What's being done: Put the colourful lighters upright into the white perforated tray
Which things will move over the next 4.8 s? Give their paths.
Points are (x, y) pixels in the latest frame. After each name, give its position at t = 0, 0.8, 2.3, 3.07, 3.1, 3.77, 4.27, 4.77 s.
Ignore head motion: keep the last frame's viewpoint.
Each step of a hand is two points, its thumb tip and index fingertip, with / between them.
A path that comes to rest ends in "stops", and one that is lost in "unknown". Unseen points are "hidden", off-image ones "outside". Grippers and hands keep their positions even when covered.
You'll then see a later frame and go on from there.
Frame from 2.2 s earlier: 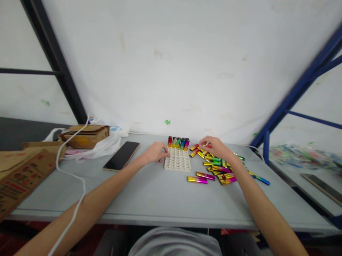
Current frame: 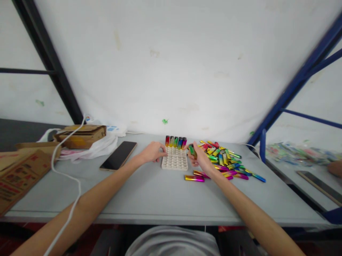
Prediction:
green and gold lighter: (192, 151) (179, 143) (176, 143) stops
gold lighter: hidden hidden hidden (193, 147) (193, 147) (190, 151) (174, 147) (171, 143)
right hand: (193, 142)/(187, 153) (177, 141)/(178, 141) (192, 151)/(189, 149) (195, 138)/(191, 146) (195, 138)/(192, 147) (189, 143)/(192, 154) (171, 142)/(174, 143) (166, 141)/(169, 142)

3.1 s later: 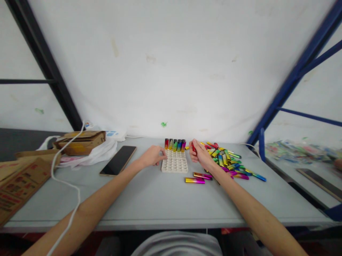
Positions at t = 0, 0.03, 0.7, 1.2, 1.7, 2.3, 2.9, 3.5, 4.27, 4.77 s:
gold lighter: (192, 149) (192, 148) (190, 152) (173, 150) (170, 145) stops
red and gold lighter: hidden hidden hidden hidden hidden hidden (190, 147) (190, 147) (198, 148) (191, 149)
right hand: (193, 140)/(190, 147) (194, 140)/(191, 149) (188, 145)/(191, 156) (170, 145)/(173, 145) (165, 144)/(169, 145) (166, 146)/(169, 142) (199, 132)/(199, 133) (192, 147)/(187, 144) (195, 138)/(196, 145) (191, 140)/(190, 153)

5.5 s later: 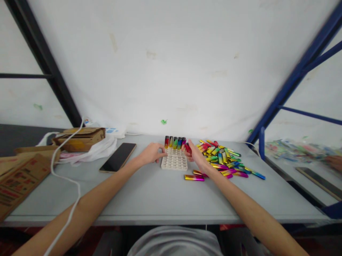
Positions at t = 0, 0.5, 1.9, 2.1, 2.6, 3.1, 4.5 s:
red and gold lighter: (188, 148) (169, 146) (167, 145) stops
right hand: (187, 140)/(183, 151) (167, 143)/(171, 146) (164, 145)/(171, 149) (166, 149)/(173, 151) (187, 153)/(187, 153) (184, 157)/(184, 158) (183, 157)/(184, 159)

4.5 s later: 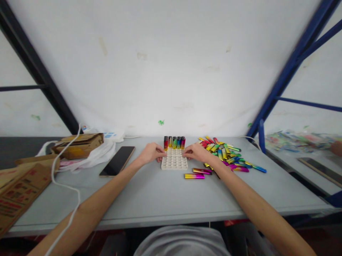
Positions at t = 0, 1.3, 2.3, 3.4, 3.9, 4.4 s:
green and gold lighter: hidden hidden (200, 144) hidden (193, 143) (181, 145)
left hand: (169, 155)/(166, 157) (163, 131)/(168, 136) (169, 134)/(169, 139) (168, 134)/(167, 141) stops

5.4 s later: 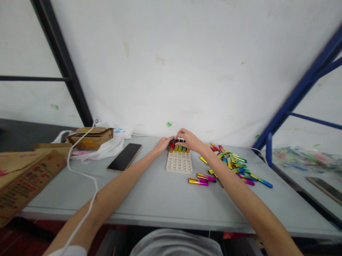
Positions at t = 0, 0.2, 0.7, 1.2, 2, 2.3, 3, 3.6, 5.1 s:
gold lighter: hidden hidden (204, 157) (205, 152) (192, 150) (192, 154) (190, 156) (176, 148) (176, 147)
pink and gold lighter: (206, 178) (206, 178) (206, 178) (206, 178) (206, 178) (206, 178) (206, 178) (206, 178) (206, 171)
right hand: (175, 144)/(175, 141) (180, 140)/(181, 138) (202, 160)/(206, 161) (203, 144)/(206, 148) (193, 144)/(194, 152) (189, 151)/(195, 161) (188, 151)/(188, 154) (178, 147)/(177, 146) (209, 174)/(208, 170)

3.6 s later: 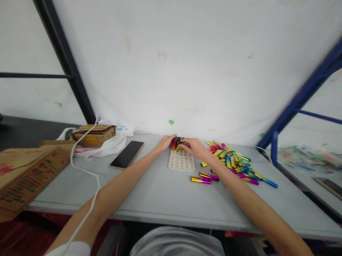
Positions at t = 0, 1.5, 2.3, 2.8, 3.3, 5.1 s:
pink and gold lighter: (209, 176) (210, 169) (197, 149) (196, 153) (198, 151) (192, 147)
magenta and gold lighter: (201, 181) (201, 181) (201, 181) (201, 181) (201, 181) (202, 171)
right hand: (180, 145)/(179, 144) (212, 172)/(211, 169) (196, 140)/(196, 150) (193, 145)/(197, 157) (195, 144)/(194, 145) (205, 175)/(204, 172)

